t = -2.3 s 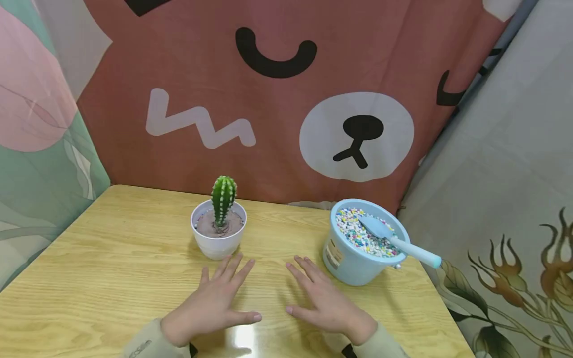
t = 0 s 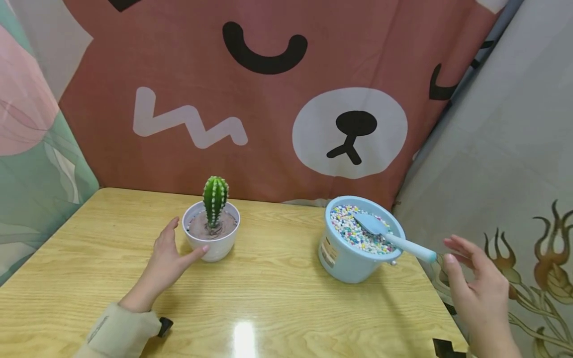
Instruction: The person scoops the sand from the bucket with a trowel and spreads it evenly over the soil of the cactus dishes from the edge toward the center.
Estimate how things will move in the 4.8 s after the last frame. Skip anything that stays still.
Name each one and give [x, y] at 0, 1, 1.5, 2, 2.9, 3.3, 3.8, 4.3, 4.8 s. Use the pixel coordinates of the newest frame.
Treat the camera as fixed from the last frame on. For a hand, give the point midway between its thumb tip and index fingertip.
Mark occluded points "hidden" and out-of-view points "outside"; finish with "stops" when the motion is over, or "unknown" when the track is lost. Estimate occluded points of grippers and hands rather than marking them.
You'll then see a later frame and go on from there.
light blue plastic trowel: [393, 239] [394, 239] [393, 238] [399, 230] [416, 223] [415, 225] [414, 223] [396, 229] [392, 231]
left hand: [193, 233] [198, 231] [199, 229] [201, 228] stops
right hand: [451, 244] [435, 248] [422, 245] [437, 235] [452, 216] [448, 213] [442, 210] [421, 221] [419, 224]

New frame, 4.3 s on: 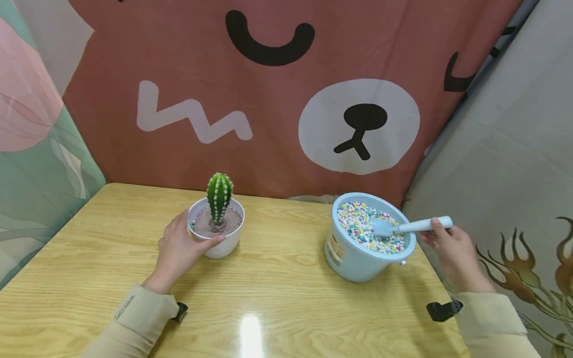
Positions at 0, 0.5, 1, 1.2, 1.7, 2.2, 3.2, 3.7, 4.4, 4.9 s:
light blue plastic trowel: [406, 228] [402, 230] [408, 228] [410, 226] [408, 228] [409, 226] [406, 217] [393, 211] [359, 206] [336, 202]
right hand: [433, 220] [431, 223] [439, 225] [444, 224] [445, 226] [447, 222] [448, 218] [433, 210] [398, 202] [376, 197]

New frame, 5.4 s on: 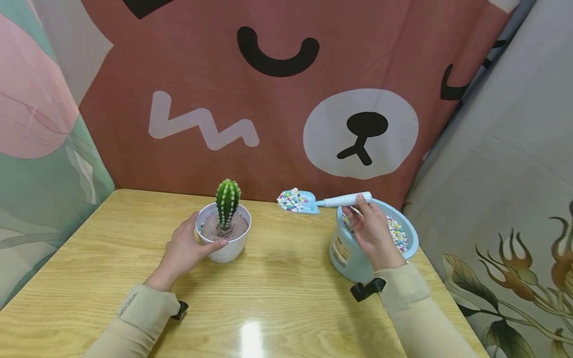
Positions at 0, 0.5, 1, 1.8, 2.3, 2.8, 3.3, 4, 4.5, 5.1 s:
light blue plastic trowel: [323, 203] [306, 201] [295, 205] [285, 212] [282, 214] [280, 215] stops
right hand: [360, 195] [341, 193] [329, 196] [317, 202] [311, 203] [309, 204] [308, 203] [308, 200] [305, 198] [304, 196]

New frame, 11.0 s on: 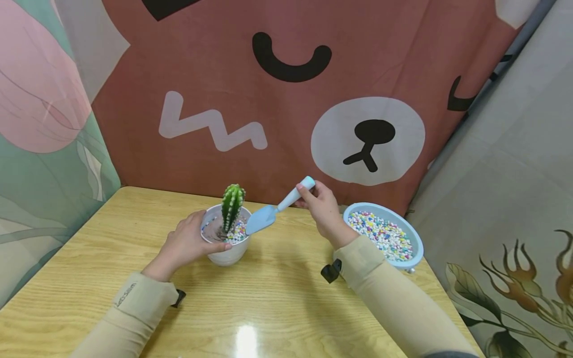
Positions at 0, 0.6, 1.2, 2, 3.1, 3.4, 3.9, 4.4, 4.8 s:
light blue plastic trowel: [280, 207] [280, 205] [294, 206] [336, 211] [418, 229] [433, 240] [438, 242] [437, 240] [429, 238]
right hand: [300, 187] [299, 185] [321, 188] [371, 198] [462, 227] [478, 239] [481, 238] [475, 233] [461, 230]

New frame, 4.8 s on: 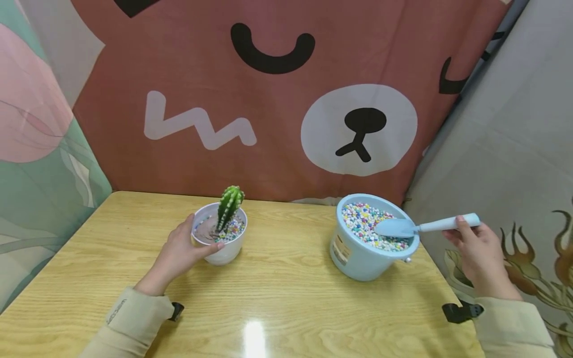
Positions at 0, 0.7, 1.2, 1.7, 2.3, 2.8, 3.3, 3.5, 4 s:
light blue plastic trowel: [424, 228] [405, 231] [405, 230] [406, 229] [404, 224] [388, 212] [362, 207] [351, 205] [328, 204]
right hand: [456, 218] [434, 226] [436, 227] [440, 228] [443, 225] [427, 211] [401, 205] [388, 201] [363, 197]

